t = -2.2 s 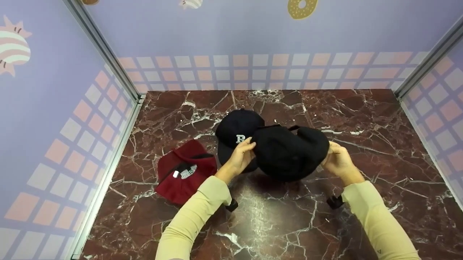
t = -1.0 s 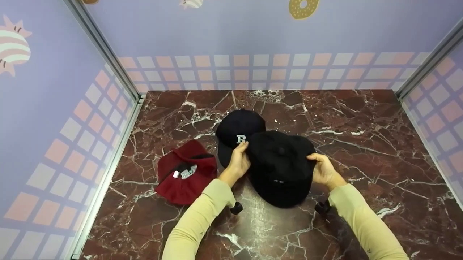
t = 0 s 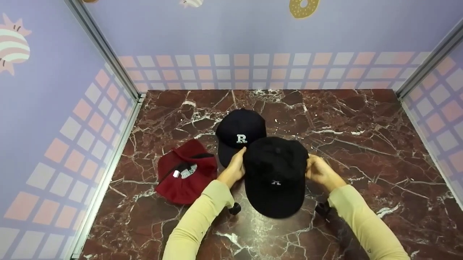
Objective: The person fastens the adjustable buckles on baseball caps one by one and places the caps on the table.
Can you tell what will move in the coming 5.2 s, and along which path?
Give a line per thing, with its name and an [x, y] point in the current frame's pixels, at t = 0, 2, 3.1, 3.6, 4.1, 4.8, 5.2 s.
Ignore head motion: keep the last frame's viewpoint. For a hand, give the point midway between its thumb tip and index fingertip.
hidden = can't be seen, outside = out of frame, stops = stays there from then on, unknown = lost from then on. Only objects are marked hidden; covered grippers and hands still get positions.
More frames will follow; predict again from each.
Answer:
black baseball cap with X logo: [276, 176] [273, 177] [273, 179] [275, 185] [275, 189] [274, 191] [273, 193]
right hand: [301, 158] [275, 145] [277, 148] [283, 150] [274, 155] [273, 163] [275, 161]

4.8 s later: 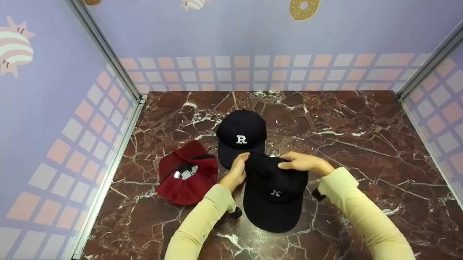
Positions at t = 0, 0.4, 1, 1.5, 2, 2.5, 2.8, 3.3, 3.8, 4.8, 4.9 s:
left hand: [248, 151] [249, 152] [258, 153] [262, 159] [258, 157] [257, 152] [255, 149] [250, 166] [244, 168] [252, 160] [252, 158]
right hand: [274, 164] [275, 162] [276, 163] [275, 158] [276, 156] [282, 146] [289, 153] [296, 167] [294, 166] [299, 159] [300, 158]

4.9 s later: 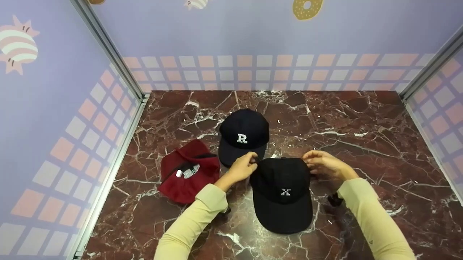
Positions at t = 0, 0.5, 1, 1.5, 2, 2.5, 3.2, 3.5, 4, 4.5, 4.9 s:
black baseball cap with X logo: [282, 195] [282, 195] [286, 193] [291, 184] [293, 174] [293, 166] [287, 154] [284, 150] [282, 146] [280, 143] [279, 142]
navy baseball cap with R logo: [243, 139] [243, 139] [243, 139] [243, 139] [243, 139] [243, 139] [236, 134] [233, 133] [230, 131] stops
left hand: [254, 158] [254, 171] [264, 172] [272, 170] [278, 168] [278, 161] [271, 150] [270, 146] [267, 144] [266, 141] [265, 140]
right hand: [302, 158] [306, 169] [310, 169] [311, 165] [313, 156] [313, 151] [305, 141] [304, 136] [298, 134] [293, 132] [292, 131]

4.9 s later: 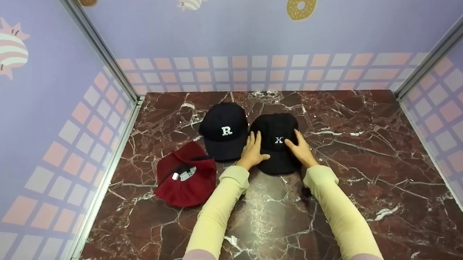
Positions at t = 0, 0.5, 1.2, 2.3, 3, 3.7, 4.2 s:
dark red baseball cap: [185, 174] [185, 174] [185, 174] [188, 175] [194, 180] [207, 184] [212, 185]
left hand: [262, 141] [259, 137] [216, 125] [173, 154] [179, 160] [194, 159] [198, 155]
right hand: [288, 132] [294, 131] [300, 132] [298, 134] [298, 134] [295, 137] [293, 140]

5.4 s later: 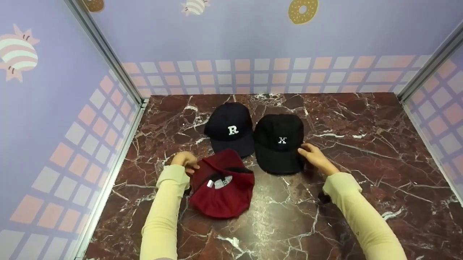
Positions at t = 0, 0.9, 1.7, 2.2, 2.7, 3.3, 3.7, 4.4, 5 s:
dark red baseball cap: hidden [241, 177] [252, 175] stops

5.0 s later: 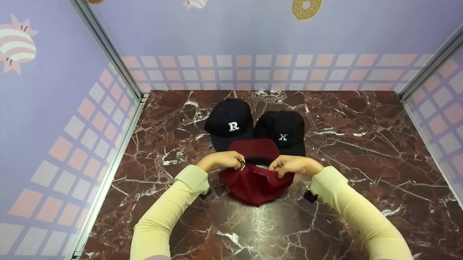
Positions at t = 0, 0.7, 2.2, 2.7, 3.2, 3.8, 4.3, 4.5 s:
right hand: [275, 175] [278, 173] [267, 193] [273, 183] [275, 174] [270, 149] [267, 141] [264, 146]

